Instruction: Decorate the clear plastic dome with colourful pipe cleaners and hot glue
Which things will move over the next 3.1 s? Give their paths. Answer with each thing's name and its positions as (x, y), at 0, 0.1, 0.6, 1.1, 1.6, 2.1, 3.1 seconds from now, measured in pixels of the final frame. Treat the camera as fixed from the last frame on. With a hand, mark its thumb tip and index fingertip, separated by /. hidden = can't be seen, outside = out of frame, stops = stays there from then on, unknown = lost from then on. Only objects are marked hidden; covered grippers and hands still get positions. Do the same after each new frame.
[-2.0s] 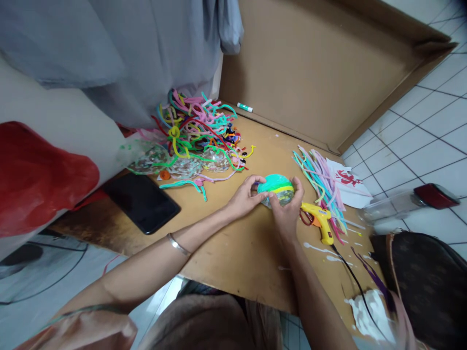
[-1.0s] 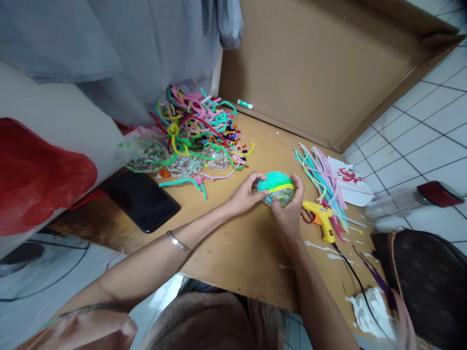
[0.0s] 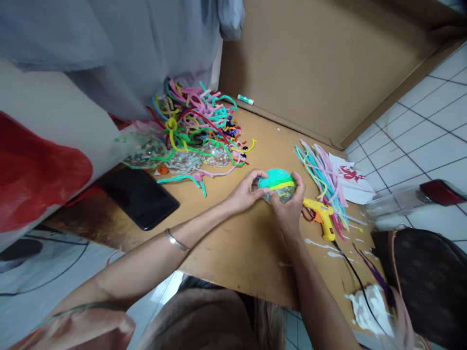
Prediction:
left hand: (272, 192)/(267, 179) (273, 193)/(267, 180) (272, 193)/(266, 179) (264, 184)/(260, 175) (263, 187)/(258, 178) stops
right hand: (272, 191)/(293, 173) (273, 191)/(293, 173) (273, 192)/(293, 173) (284, 194)/(300, 177) (284, 195)/(286, 181) (285, 195)/(291, 183) (287, 193)/(293, 186)

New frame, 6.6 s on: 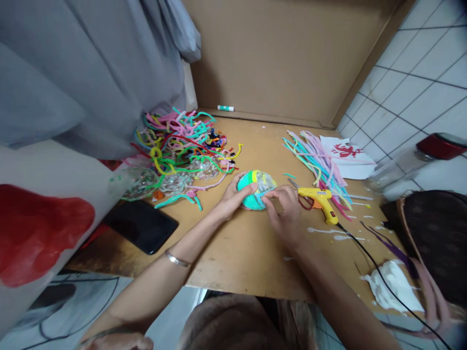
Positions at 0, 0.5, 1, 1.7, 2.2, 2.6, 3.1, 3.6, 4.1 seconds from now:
yellow hot glue gun: (320, 199) (315, 195) (320, 197) (297, 181) (294, 185) (293, 186) (293, 185) (294, 185) (297, 182)
left hand: (255, 183)/(248, 173) (251, 178)/(246, 172) (251, 178)/(247, 173) (249, 175)/(245, 172) (250, 177)/(244, 172) stops
right hand: (265, 198)/(264, 200) (303, 194)/(316, 195) (315, 201)/(327, 205) (291, 188)/(297, 186) (291, 194)/(295, 194) (290, 195)/(295, 191) (291, 194)/(295, 193) (292, 193)/(296, 192) (292, 192)/(299, 190)

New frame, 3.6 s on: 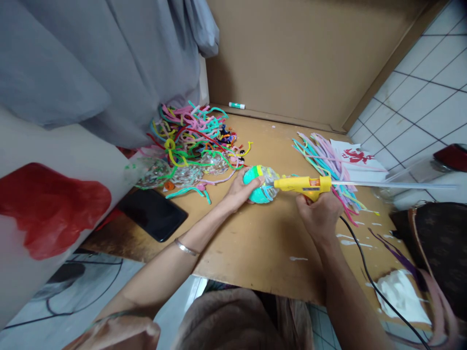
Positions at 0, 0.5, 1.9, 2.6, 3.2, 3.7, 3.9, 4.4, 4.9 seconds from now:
yellow hot glue gun: (306, 186) (308, 183) (325, 208) stops
left hand: (264, 177)/(256, 171) (264, 178)/(255, 170) (268, 184)/(258, 175) stops
right hand: (303, 194)/(307, 194) (303, 193)/(310, 191) (275, 195)/(272, 197) (277, 195)/(272, 196) (274, 192)/(273, 195) (275, 193)/(273, 196) (275, 191)/(273, 195) (275, 192)/(272, 194) (286, 195)/(280, 199)

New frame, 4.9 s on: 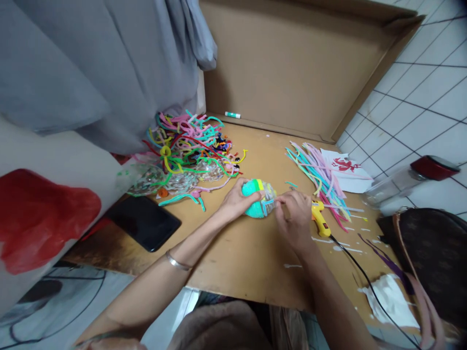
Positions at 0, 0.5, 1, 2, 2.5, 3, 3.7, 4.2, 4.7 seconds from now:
clear plastic dome with green and yellow pipe cleaners: (258, 197) (261, 195) (259, 190) (260, 189) (250, 184) (252, 182) (255, 187) stops
yellow hot glue gun: (319, 215) (319, 215) (319, 215) (319, 215) (308, 205) (323, 201) (299, 193) stops
left hand: (262, 193)/(252, 186) (264, 195)/(252, 181) (264, 194)/(248, 178) (263, 193)/(247, 178) (254, 184)/(238, 171) (252, 182)/(239, 170) (256, 185)/(244, 173) stops
right hand: (279, 202)/(274, 205) (276, 203)/(274, 207) (272, 206)/(266, 205) (274, 207)/(262, 199) (296, 203)/(306, 208) (313, 206)/(323, 209) (298, 202)/(303, 205) (300, 205)/(304, 206) (300, 205)/(304, 202)

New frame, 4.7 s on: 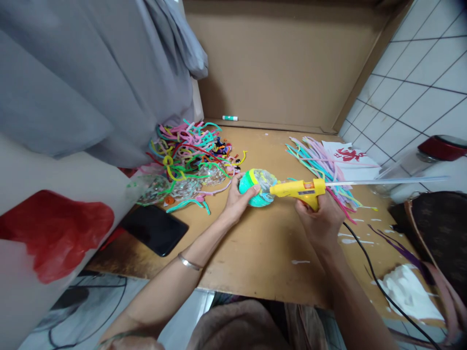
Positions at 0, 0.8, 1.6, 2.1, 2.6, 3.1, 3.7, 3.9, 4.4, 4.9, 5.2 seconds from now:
clear plastic dome with green and yellow pipe cleaners: (258, 188) (259, 188) (260, 190) (259, 190) (262, 198) stops
yellow hot glue gun: (301, 191) (302, 191) (303, 191) (323, 190) (317, 202) (322, 207) stops
left hand: (259, 187)/(247, 175) (260, 187)/(249, 177) (261, 189)/(251, 178) (261, 188)/(251, 176) (264, 198)/(259, 183) (264, 202)/(259, 183) (264, 203)/(261, 183) (265, 203)/(261, 183) (266, 206)/(261, 185) (265, 206)/(260, 183) (264, 205)/(260, 181)
right hand: (302, 200)/(306, 197) (302, 201)/(309, 204) (303, 201)/(310, 205) (312, 196)/(323, 203) (312, 201)/(327, 203) (263, 190)/(264, 182) (264, 190)/(268, 183) (264, 191)/(269, 184) (266, 190)/(268, 183) (261, 198)/(270, 180) (260, 200)/(269, 180)

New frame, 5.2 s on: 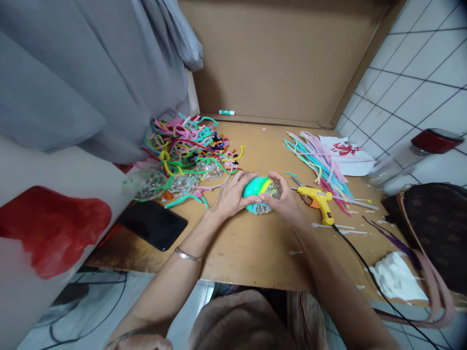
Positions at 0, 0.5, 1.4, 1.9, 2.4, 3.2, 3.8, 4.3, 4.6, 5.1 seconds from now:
clear plastic dome with green and yellow pipe cleaners: (261, 194) (262, 193) (263, 190) (263, 188) (262, 189) (261, 188) (260, 187) (261, 187) (260, 188) (252, 176)
left hand: (262, 199)/(258, 175) (263, 199)/(259, 174) (255, 183)/(255, 172) (262, 190)/(257, 171) (262, 191)/(257, 171) (261, 191)/(257, 172) (249, 186)/(253, 174) (249, 189)/(250, 173) (259, 202)/(253, 169) (252, 185)/(241, 163)
right hand: (259, 194)/(268, 174) (259, 197)/(268, 172) (262, 192)/(268, 171) (264, 189)/(270, 170) (265, 186)/(271, 168) (270, 191)/(270, 169) (265, 194)/(267, 176) (265, 197)/(270, 174) (268, 196)/(269, 175) (321, 206)/(322, 194)

